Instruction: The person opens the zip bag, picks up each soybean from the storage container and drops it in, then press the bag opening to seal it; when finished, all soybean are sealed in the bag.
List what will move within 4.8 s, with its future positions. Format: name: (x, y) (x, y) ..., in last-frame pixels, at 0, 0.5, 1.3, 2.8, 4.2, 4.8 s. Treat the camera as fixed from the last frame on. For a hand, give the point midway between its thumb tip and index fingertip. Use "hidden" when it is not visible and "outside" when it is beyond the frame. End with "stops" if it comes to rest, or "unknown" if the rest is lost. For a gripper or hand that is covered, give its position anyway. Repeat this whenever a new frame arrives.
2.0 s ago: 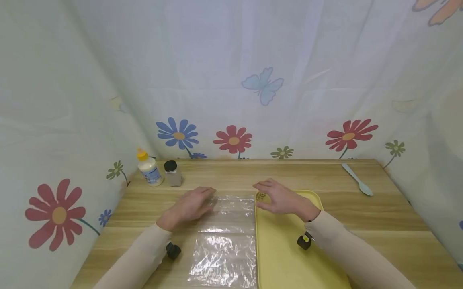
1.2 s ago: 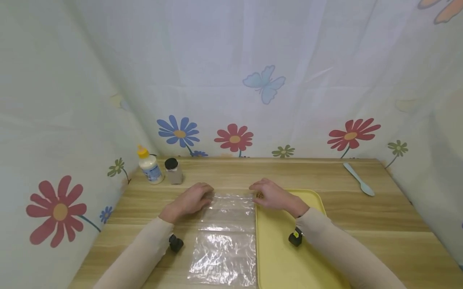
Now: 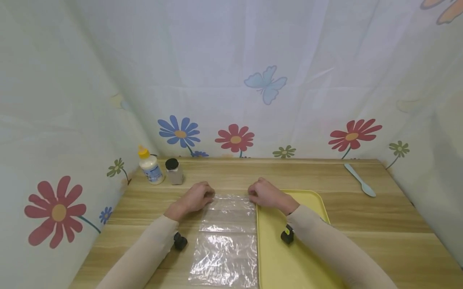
clear plastic zip bag: (226, 239) (225, 240) (223, 237) (226, 236) (229, 235) (231, 228)
right hand: (245, 197) (243, 197) (242, 195) (244, 190) (253, 188) (262, 188)

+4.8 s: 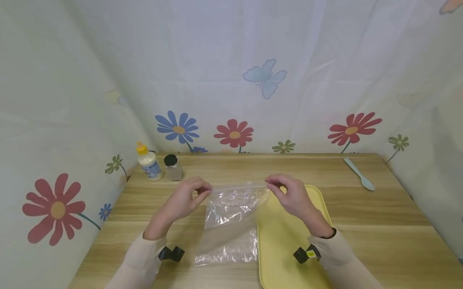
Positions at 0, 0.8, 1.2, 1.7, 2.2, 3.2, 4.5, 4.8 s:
clear plastic zip bag: (231, 223) (239, 212) (243, 208) (249, 213) (261, 218) (258, 223) stops
left hand: (208, 191) (215, 188) (217, 189) (217, 192) (217, 196) (221, 198) stops
right hand: (261, 183) (276, 180) (282, 182) (290, 187) (298, 192) (285, 195) (262, 201) (263, 202)

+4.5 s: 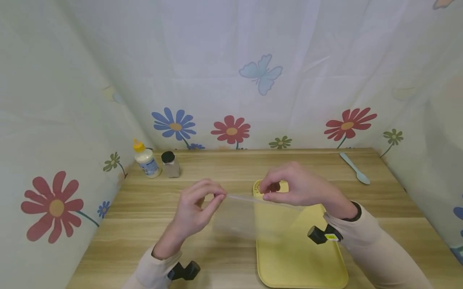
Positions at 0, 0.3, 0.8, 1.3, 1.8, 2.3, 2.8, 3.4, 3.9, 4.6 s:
clear plastic zip bag: (256, 220) (256, 219) (260, 218) (258, 218) (258, 219) (258, 219) (260, 218) (262, 209) (263, 206) (260, 205)
left hand: (221, 195) (221, 195) (223, 195) (238, 198) (249, 201) (250, 198) (252, 202) (257, 221) (256, 233) (254, 228)
right hand: (259, 196) (260, 196) (262, 195) (259, 194) (255, 195) (253, 196) (253, 192) (254, 183) (255, 175) (255, 178)

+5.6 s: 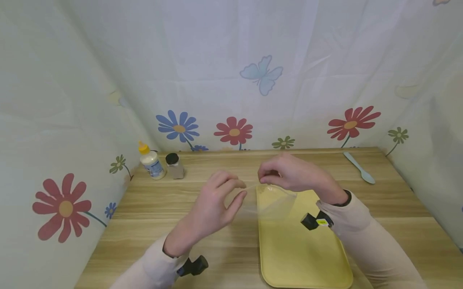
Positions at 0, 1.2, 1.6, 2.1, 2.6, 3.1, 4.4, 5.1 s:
clear plastic zip bag: (262, 203) (260, 205) (259, 204) (254, 207) (246, 206) (235, 211) (232, 204) (233, 204)
left hand: (242, 190) (241, 201) (240, 203) (237, 204) (230, 203) (216, 210) (214, 191) (217, 196)

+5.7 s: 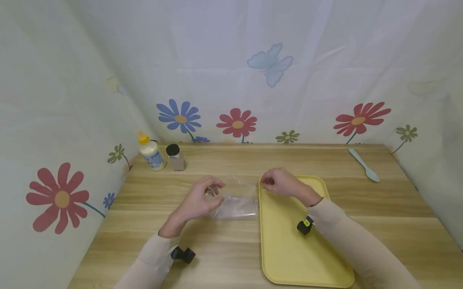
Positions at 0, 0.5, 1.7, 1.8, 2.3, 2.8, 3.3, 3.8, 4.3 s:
small yellow soybean: hidden hidden hidden (264, 184) (263, 182) (261, 179) (256, 178) (249, 181) (242, 182)
right hand: (257, 184) (258, 185) (259, 186) (259, 185) (258, 183) (256, 180) (252, 179) (244, 182) (239, 183)

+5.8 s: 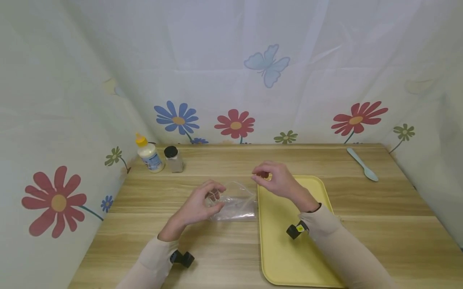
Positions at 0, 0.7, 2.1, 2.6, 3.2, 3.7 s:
right hand: (248, 176) (254, 179) stops

